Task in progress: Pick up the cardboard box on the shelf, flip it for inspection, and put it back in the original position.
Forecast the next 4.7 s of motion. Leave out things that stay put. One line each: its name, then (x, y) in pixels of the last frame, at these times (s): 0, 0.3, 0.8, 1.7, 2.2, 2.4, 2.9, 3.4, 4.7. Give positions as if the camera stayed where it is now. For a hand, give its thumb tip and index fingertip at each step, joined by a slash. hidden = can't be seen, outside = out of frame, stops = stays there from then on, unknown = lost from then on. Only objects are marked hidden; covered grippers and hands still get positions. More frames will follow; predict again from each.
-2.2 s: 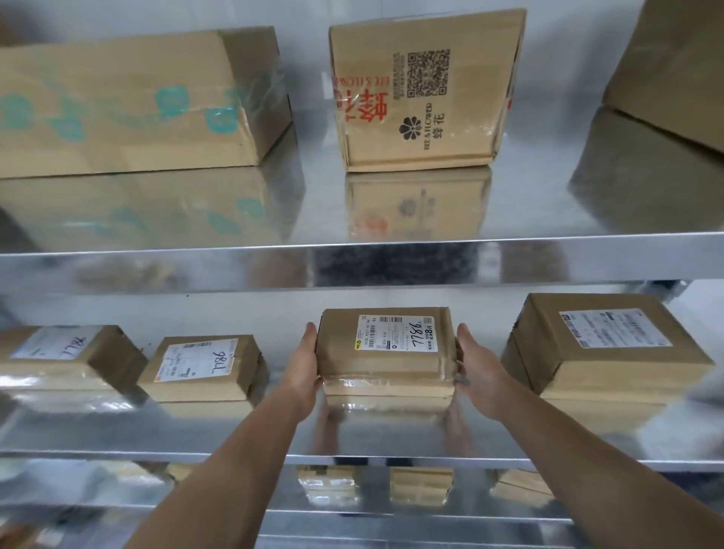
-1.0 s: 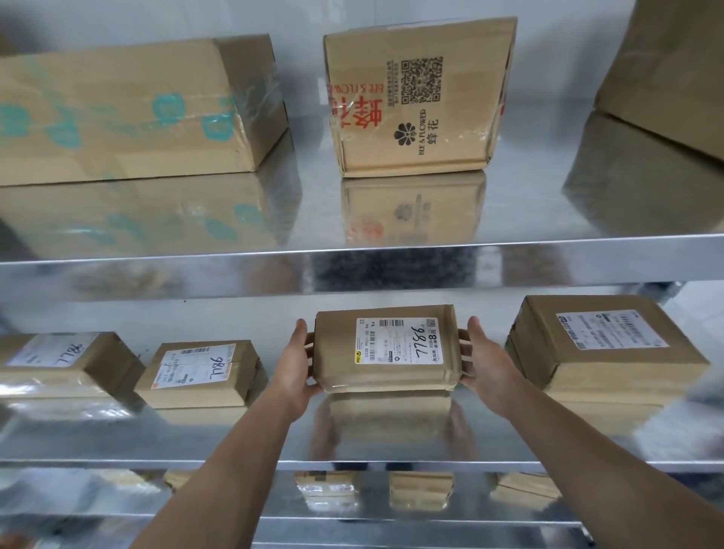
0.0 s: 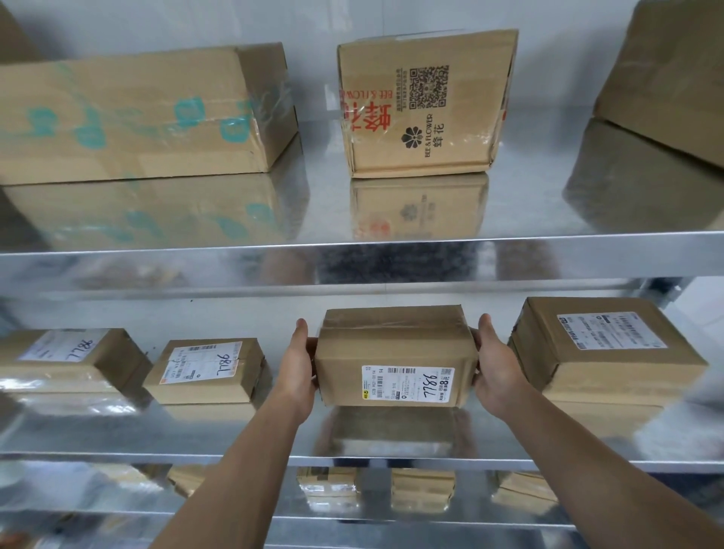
cardboard box marked DS-5B with a white and yellow 7786 label: (395, 357) (392, 354) (395, 360) (391, 352) (392, 345) (393, 341) (394, 350) (396, 350) (398, 355)
left hand: (303, 322)/(334, 345) (302, 316)/(335, 328) (308, 325)/(341, 335) (303, 316)/(333, 329) (299, 314)/(329, 325) (297, 313)/(327, 320) (304, 320)/(337, 326) (303, 318)/(334, 323) (358, 336)/(382, 339)
right hand: (485, 321)/(452, 332) (478, 319)/(440, 333) (473, 326)/(439, 341) (467, 316)/(446, 335) (477, 307)/(452, 318) (480, 307)/(454, 319) (471, 317)/(451, 327) (467, 319)/(447, 328) (448, 345)/(418, 364)

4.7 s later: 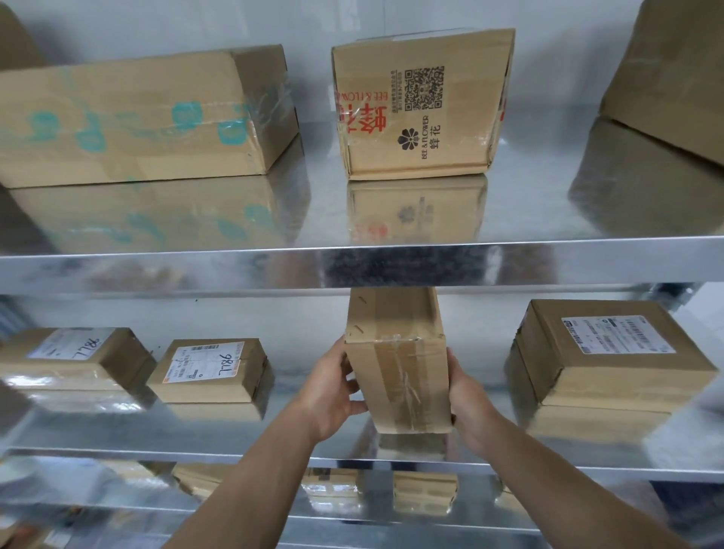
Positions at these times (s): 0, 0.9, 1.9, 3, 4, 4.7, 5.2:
cardboard box marked DS-5B with a white and yellow 7786 label: (398, 358) (402, 347) (401, 396) (390, 385) (398, 356) (402, 358) (387, 361)
left hand: (357, 338)/(382, 341) (347, 331)/(373, 340) (361, 375)/(364, 368) (352, 353)/(366, 347) (349, 335)/(355, 351) (344, 355)/(336, 346) (319, 350)/(324, 352)
right hand: (449, 348)/(418, 366) (438, 347)/(425, 344) (425, 369)/(422, 351) (431, 346)/(426, 338) (450, 311)/(422, 335) (459, 334)/(436, 330) (456, 366)/(443, 347)

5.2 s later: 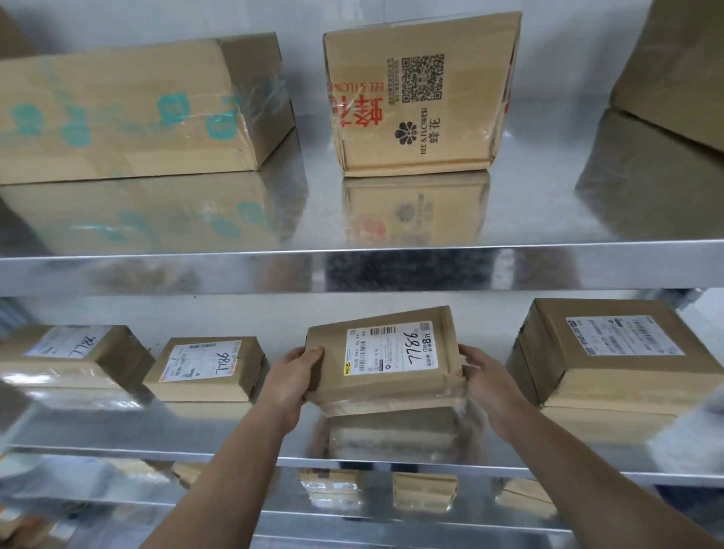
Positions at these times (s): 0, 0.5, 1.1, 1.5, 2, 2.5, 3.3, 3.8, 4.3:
cardboard box marked DS-5B with a white and yellow 7786 label: (386, 361) (386, 373) (385, 371) (384, 355) (387, 354) (392, 363) (395, 376) stops
left hand: (317, 349)/(322, 352) (333, 352)/(328, 354) (336, 355)/(329, 354) (324, 329)/(322, 335) (315, 314)/(324, 328) (331, 336)/(336, 348) (342, 351)/(340, 361) (344, 354)/(339, 365) (321, 345)/(332, 359)
right hand: (457, 366)/(444, 347) (433, 355)/(433, 357) (433, 358)/(435, 360) (434, 334)/(435, 332) (445, 314)/(441, 334) (447, 333)/(448, 338) (439, 357)/(450, 351) stops

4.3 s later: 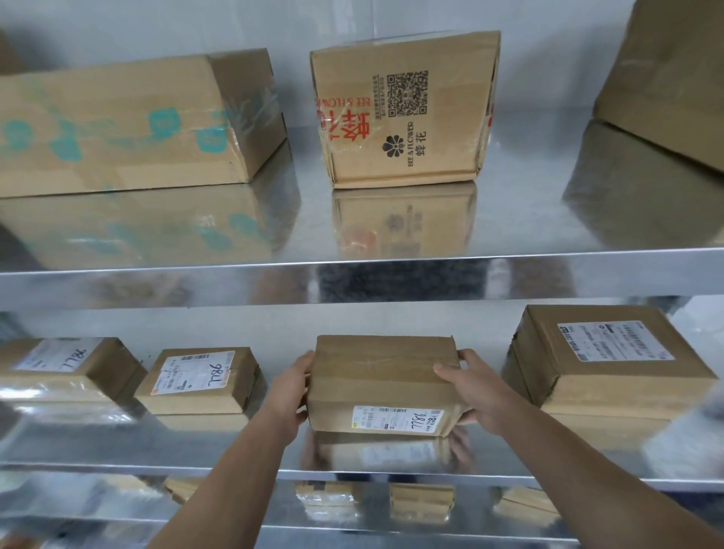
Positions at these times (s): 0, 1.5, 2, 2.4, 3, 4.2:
cardboard box marked DS-5B with a white and yellow 7786 label: (386, 386) (378, 372) (380, 373) (381, 372) (393, 373) (385, 398)
left hand: (315, 354)/(326, 368) (349, 322)/(348, 316) (354, 325)/(353, 324) (354, 322)/(355, 326) (323, 341)/(325, 351) (336, 371)/(327, 375)
right hand: (434, 367)/(442, 361) (420, 326)/(398, 343) (398, 331)/(395, 340) (399, 327)/(395, 338) (426, 321)/(410, 333) (419, 370)/(424, 383)

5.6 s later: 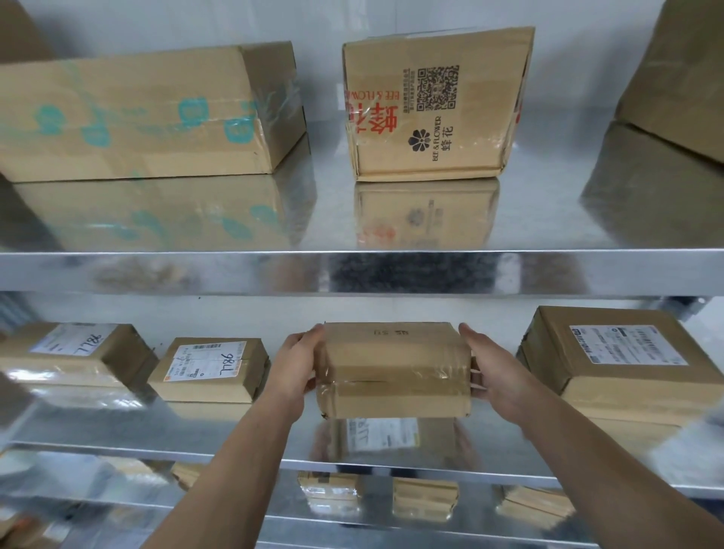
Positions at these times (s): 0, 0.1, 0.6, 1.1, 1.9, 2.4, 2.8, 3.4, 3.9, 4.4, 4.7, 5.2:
cardboard box marked DS-5B with a white and yellow 7786 label: (394, 370) (393, 371) (395, 391) (393, 391) (393, 383) (388, 382) (389, 388) (388, 388) (386, 374) stops
left hand: (319, 325)/(322, 336) (319, 324)/(324, 336) (346, 361)/(333, 365) (344, 362)/(333, 364) (328, 343)/(322, 353) (335, 348)/(323, 356) (343, 364)/(330, 362) (344, 364)/(331, 362) (337, 365)/(319, 347) (328, 332)/(316, 345) (330, 340)/(327, 351) (319, 349)/(332, 346)
right hand: (459, 324)/(447, 342) (455, 325)/(444, 348) (432, 372)/(437, 382) (430, 371)/(437, 380) (460, 338)/(449, 358) (443, 343)/(457, 368) (431, 362)/(447, 367) (429, 369)/(435, 380) (441, 345)/(440, 360) (449, 328)/(442, 348) (443, 343)/(447, 345) (453, 341)/(455, 332)

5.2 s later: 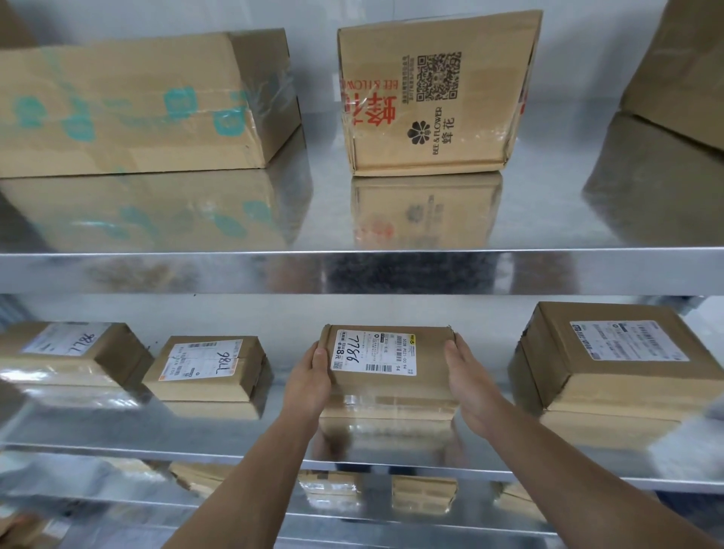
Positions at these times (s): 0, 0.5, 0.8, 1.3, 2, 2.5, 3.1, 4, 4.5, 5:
squarish cardboard box with a white shipping label: (622, 358) (622, 358) (622, 358) (622, 358) (622, 358) (630, 364) (648, 382) (658, 376) (654, 367) (652, 380)
left hand: (316, 347)/(330, 344) (316, 342)/(328, 343) (310, 328)/(304, 323) (380, 334)/(383, 321) (565, 331)/(541, 320) (563, 337)/(588, 357) (590, 344)/(602, 365) (584, 325)/(606, 349) (577, 325)/(598, 343) (578, 333)/(613, 354)
right hand: (452, 338)/(454, 329) (448, 333)/(453, 325) (457, 323)/(464, 320) (516, 346)/(495, 350) outside (722, 347)/(686, 362) outside/(698, 378) outside outside/(719, 342) outside/(702, 356)

